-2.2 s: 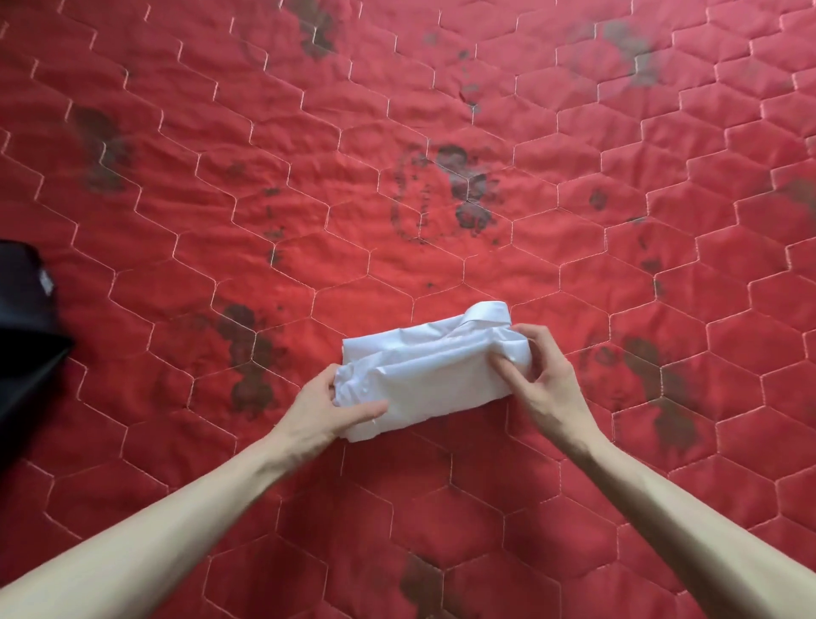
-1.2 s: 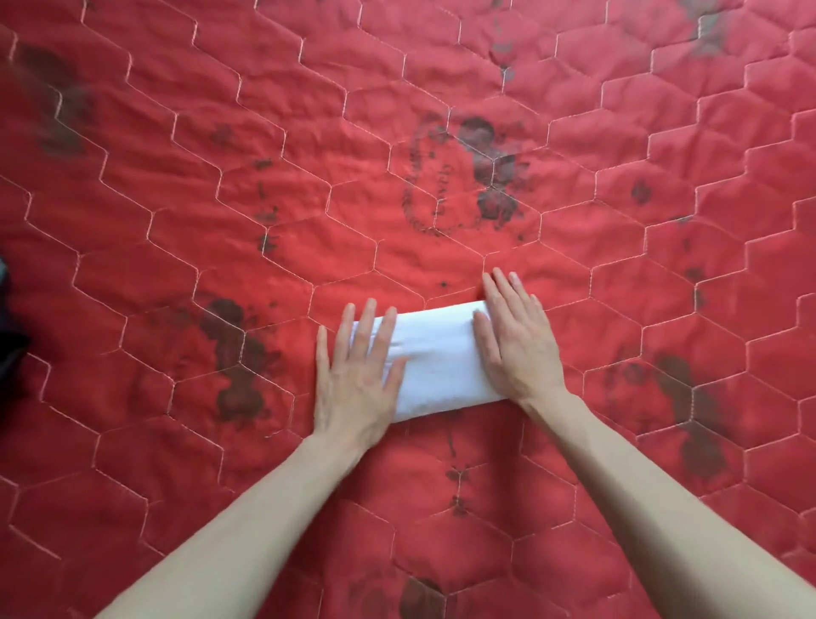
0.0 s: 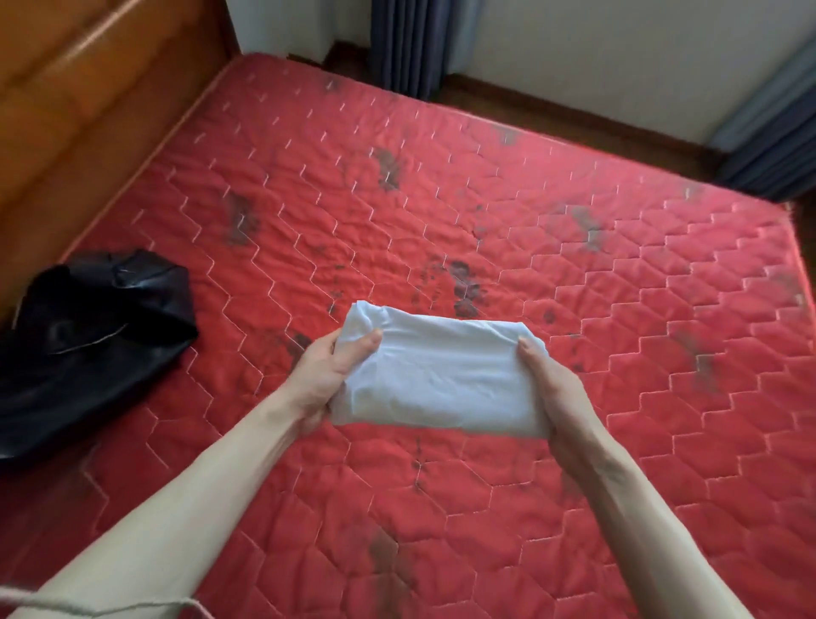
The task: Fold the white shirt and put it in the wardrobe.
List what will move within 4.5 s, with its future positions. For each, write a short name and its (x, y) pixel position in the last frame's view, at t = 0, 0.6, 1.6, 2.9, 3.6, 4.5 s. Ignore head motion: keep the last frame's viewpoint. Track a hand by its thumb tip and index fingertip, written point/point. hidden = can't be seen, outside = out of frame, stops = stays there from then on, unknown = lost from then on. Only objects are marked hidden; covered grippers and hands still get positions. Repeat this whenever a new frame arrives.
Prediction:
white shirt: (441, 373) outside hidden hidden hidden hidden

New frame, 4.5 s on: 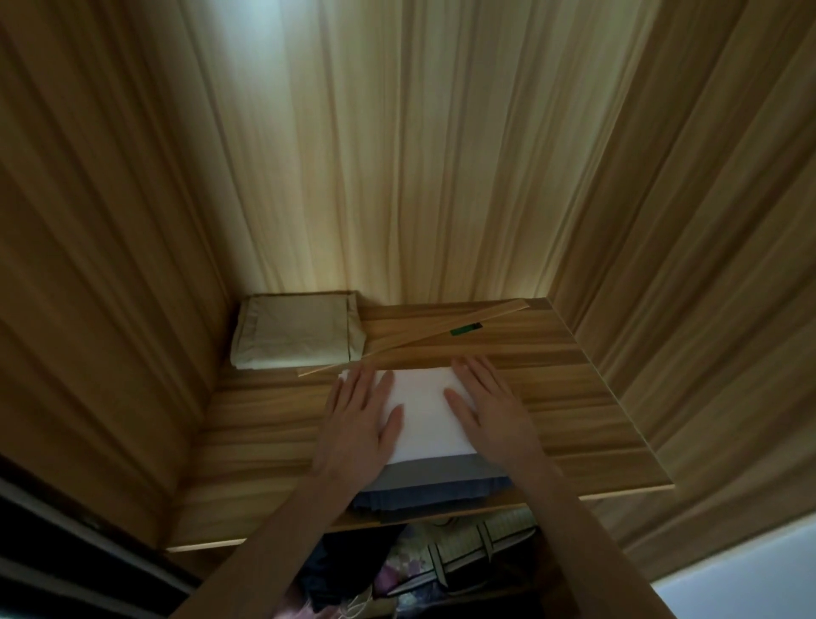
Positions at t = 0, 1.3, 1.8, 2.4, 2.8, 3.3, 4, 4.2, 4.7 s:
white shirt: (423, 412) (384, 444) (384, 444) (384, 444) (384, 444) (384, 444) hidden hidden hidden
white and brown sliding wardrobe door: outside outside outside outside outside outside outside (56, 370) (222, 355)
left hand: (397, 405)/(386, 372) outside outside outside outside outside (150, 584)/(85, 521) (170, 591)/(109, 523) (179, 548)/(111, 482)
right hand: (451, 390)/(455, 359) outside outside outside outside outside (245, 560)/(286, 484) (306, 557)/(369, 489) (281, 537)/(362, 438)

